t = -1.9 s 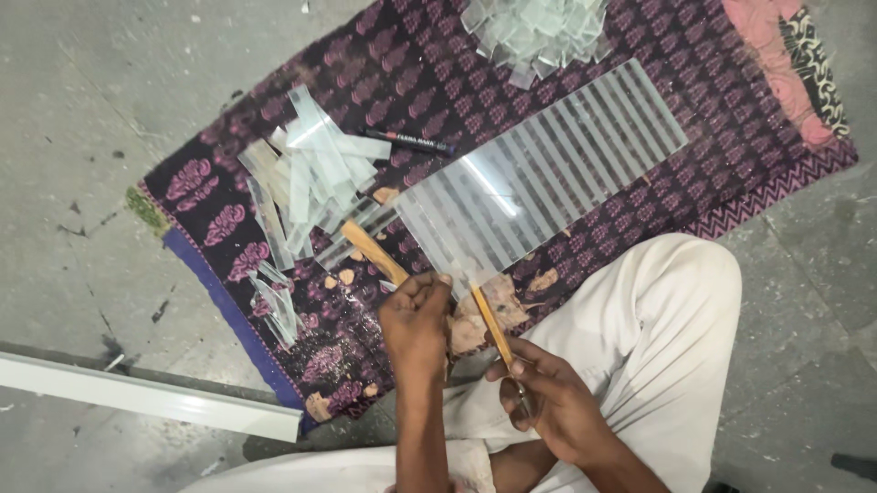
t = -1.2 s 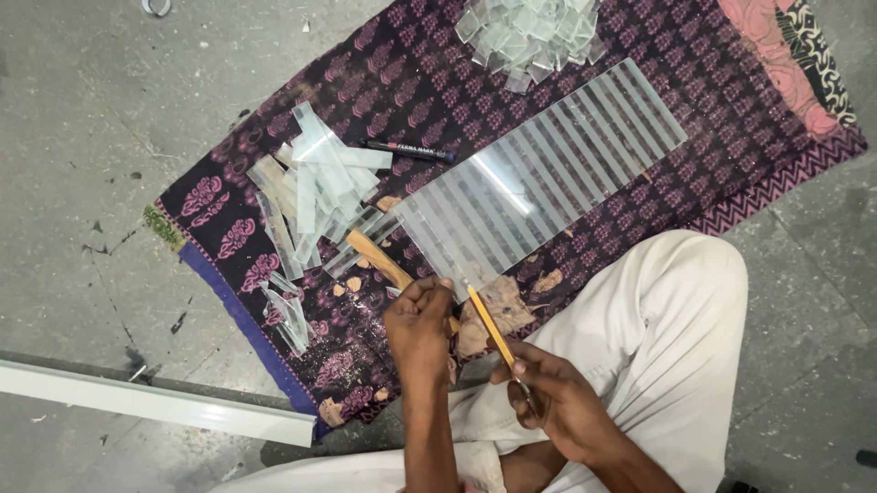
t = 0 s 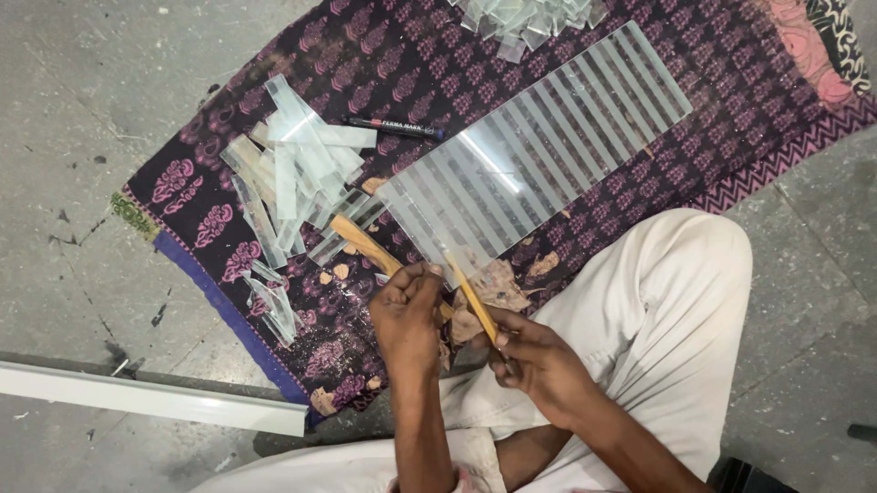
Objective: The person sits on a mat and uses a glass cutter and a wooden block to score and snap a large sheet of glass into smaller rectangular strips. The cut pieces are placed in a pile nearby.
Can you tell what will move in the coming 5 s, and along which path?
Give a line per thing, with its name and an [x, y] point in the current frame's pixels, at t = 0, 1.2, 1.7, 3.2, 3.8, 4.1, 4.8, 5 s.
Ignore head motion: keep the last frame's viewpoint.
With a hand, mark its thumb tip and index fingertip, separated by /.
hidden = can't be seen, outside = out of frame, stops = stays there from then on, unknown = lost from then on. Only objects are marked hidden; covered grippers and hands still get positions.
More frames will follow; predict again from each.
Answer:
striped glass sheet: [534, 153] [532, 152] [533, 154] [533, 176] stops
yellow glass cutter: [476, 304] [451, 269] [444, 260] [504, 282] [574, 189] [563, 183] [564, 196] [558, 196]
wooden stick: [388, 264] [383, 266] [383, 265] [382, 311] [400, 258] [407, 235] [391, 253] [404, 257]
left hand: [435, 269]/[438, 269] [432, 271]/[436, 273] [434, 270]/[437, 270] [390, 306]/[380, 329] [401, 282]/[359, 249] [421, 278]/[382, 247] [413, 291]/[379, 249] [420, 284]/[383, 245]
right hand: [502, 336]/[479, 313] [472, 316]/[459, 294] [471, 305]/[457, 294] [539, 333]/[526, 305] [600, 236]/[594, 208] [589, 235]/[585, 211] [588, 245]/[587, 220] [584, 245]/[582, 219]

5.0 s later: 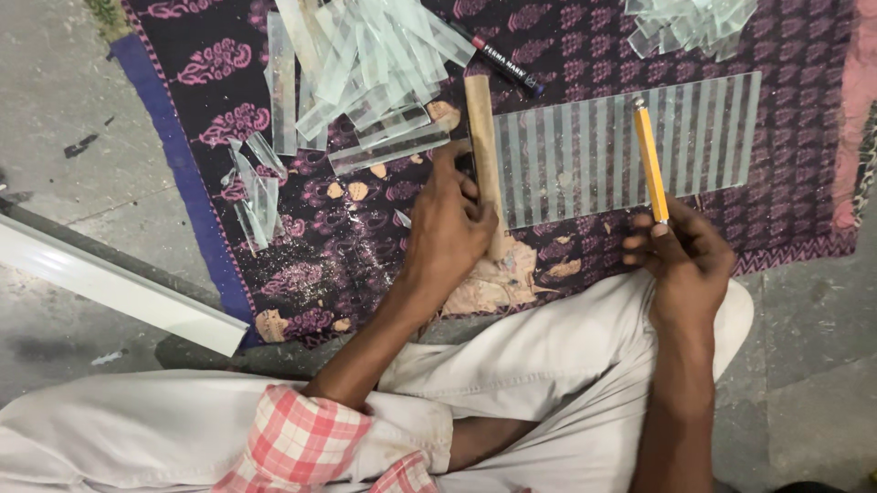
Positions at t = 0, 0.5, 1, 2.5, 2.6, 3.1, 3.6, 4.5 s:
yellow glass cutter: [651, 167] [656, 165] [662, 164] [610, 155] [598, 154] [576, 172] [558, 174] [536, 164]
wooden stick: [485, 167] [491, 160] [465, 165] [479, 166] [473, 165] [470, 166] [471, 166] [462, 172]
left hand: [487, 204]/[460, 145] [500, 224]/[495, 139] [463, 216]/[462, 137] [492, 214]/[469, 117] [489, 212]/[466, 116] [491, 212]/[466, 122] [492, 215]/[466, 119] [473, 212]/[458, 125]
right hand: [658, 223]/[661, 198] [664, 220]/[665, 198] [668, 221]/[669, 197] [548, 160]/[556, 146] [538, 152]/[542, 140] [526, 147]/[531, 127] [510, 146]/[517, 121] [494, 135]/[495, 137]

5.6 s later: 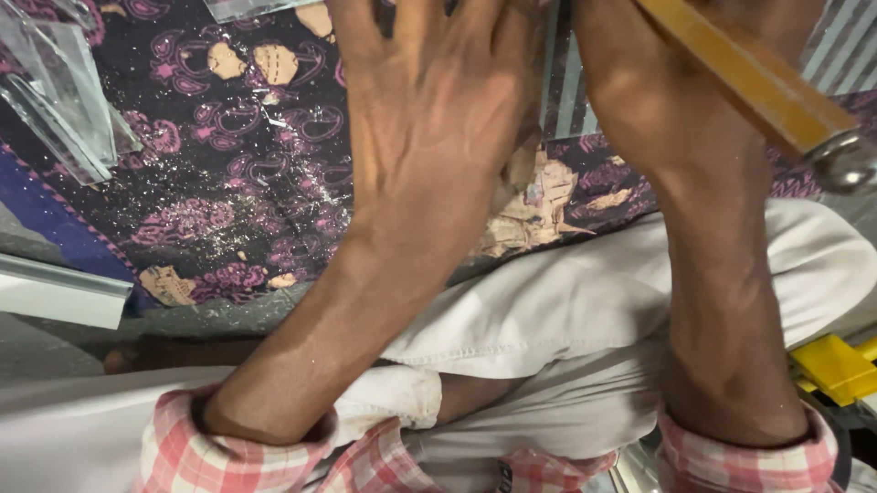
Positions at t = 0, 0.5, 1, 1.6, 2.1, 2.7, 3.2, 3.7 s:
yellow glass cutter: [740, 68] [600, 223] [555, 251] [761, 398] outside outside outside [825, 250]
wooden stick: [532, 89] [532, 80] [525, 93] [539, 146] stops
left hand: [504, 102]/outside [501, 105]/outside [474, 102]/outside [670, 448]/[672, 454] [675, 462]/[815, 431] outside outside [574, 218]/[584, 167]
right hand: [613, 27]/[605, 16] [563, 156]/[556, 151] [534, 213]/[543, 197] outside outside outside outside [785, 209]/[757, 182]

